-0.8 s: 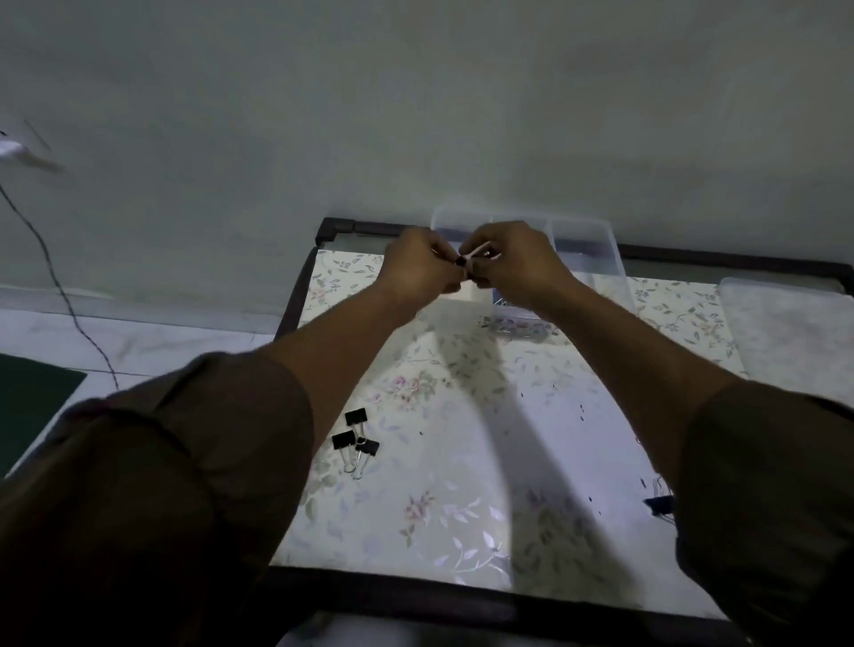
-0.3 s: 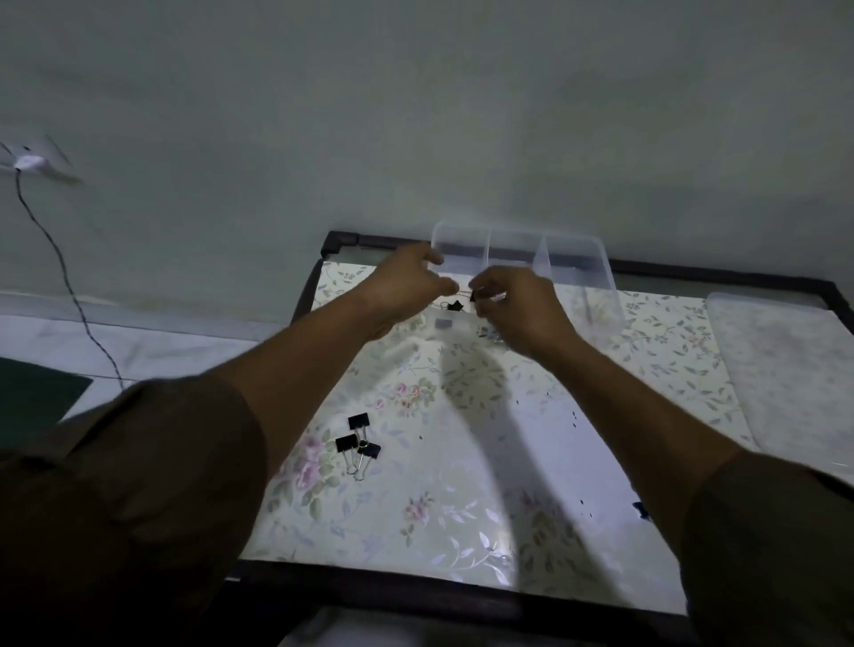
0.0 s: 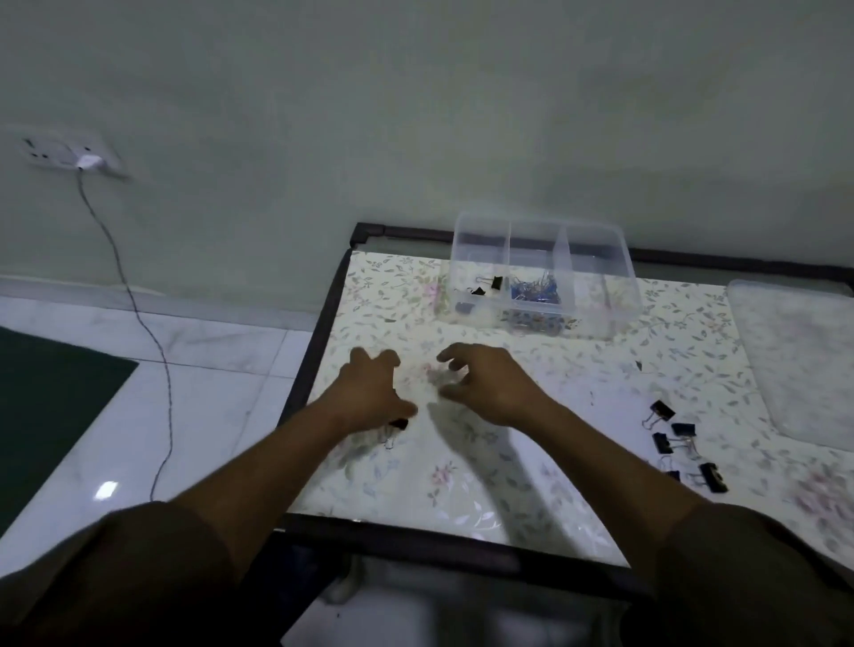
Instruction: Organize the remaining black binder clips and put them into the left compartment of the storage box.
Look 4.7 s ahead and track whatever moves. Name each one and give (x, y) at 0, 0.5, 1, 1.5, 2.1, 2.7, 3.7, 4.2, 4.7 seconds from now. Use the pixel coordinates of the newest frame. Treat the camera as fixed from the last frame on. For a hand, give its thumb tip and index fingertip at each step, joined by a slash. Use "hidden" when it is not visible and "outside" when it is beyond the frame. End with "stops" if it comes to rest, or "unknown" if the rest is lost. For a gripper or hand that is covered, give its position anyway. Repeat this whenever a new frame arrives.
bunch of three black binder clips: (398, 426) (388, 414) (409, 418) (430, 394) (477, 291) hidden hidden hidden hidden
larger bunch of black binder clips: (683, 450) (683, 450) (683, 450) (683, 450) (683, 450) (683, 450) (664, 459) (634, 416) (485, 266)
left hand: (413, 417)/(391, 370) (382, 425)/(383, 416) (387, 424)/(398, 412) (422, 395)/(430, 381) (463, 267)/(470, 256) (604, 432)/(591, 407) (659, 475)/(661, 456) (627, 432)/(636, 408) (480, 284)/(485, 270)
right hand: (436, 397)/(435, 362) (400, 421)/(396, 413) (416, 420)/(410, 412) (436, 390)/(428, 390) (489, 274)/(482, 266) (710, 422)/(711, 410) (667, 476)/(664, 456) (635, 424)/(634, 408) (492, 276)/(492, 266)

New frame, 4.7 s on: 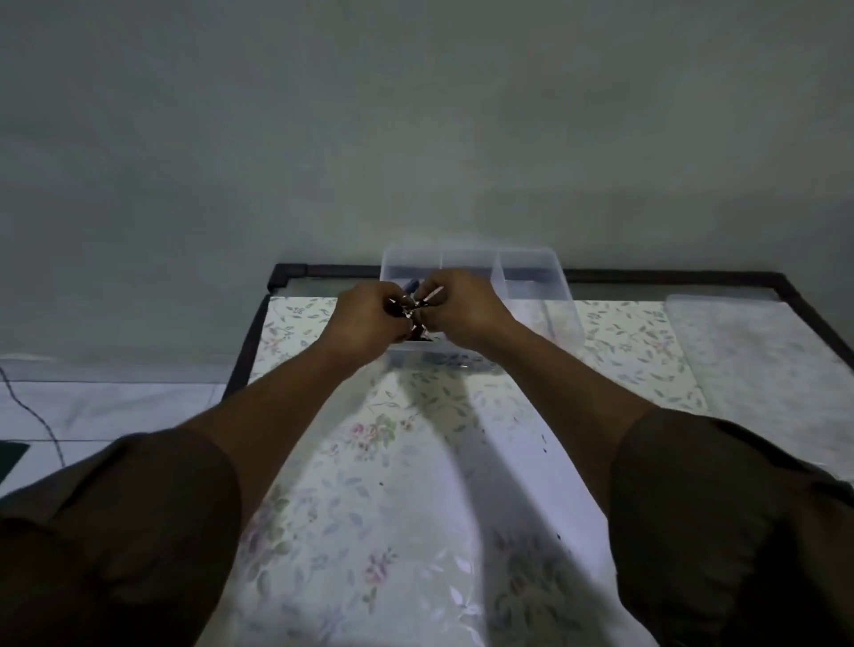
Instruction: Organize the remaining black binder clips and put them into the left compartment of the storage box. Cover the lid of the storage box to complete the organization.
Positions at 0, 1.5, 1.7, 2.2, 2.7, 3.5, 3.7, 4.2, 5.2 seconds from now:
larger bunch of black binder clips: (414, 307) (414, 327) (414, 327) (414, 327) (414, 327) (414, 327) (414, 327) (414, 327) hidden
single black binder clip: hidden (530, 388) (458, 325) (424, 324) hidden hidden hidden hidden hidden
translucent plastic box lid: (761, 374) (761, 374) (761, 374) (761, 374) (761, 374) (765, 378) (745, 325) (492, 288) (473, 299)
left hand: (409, 328)/(414, 311) (457, 489)/(433, 424) (416, 497)/(393, 430) (406, 495)/(384, 431) (604, 493)/(579, 425) (745, 482)/(709, 430) (705, 406)/(674, 380) (399, 260)/(401, 274) (404, 330)/(386, 301)
right hand: (422, 317)/(421, 307) (524, 390)/(530, 383) (451, 330)/(456, 326) (446, 340)/(452, 334) (742, 404)/(748, 397) outside (832, 329)/(819, 345) (583, 339)/(562, 309) (520, 352)/(535, 290)

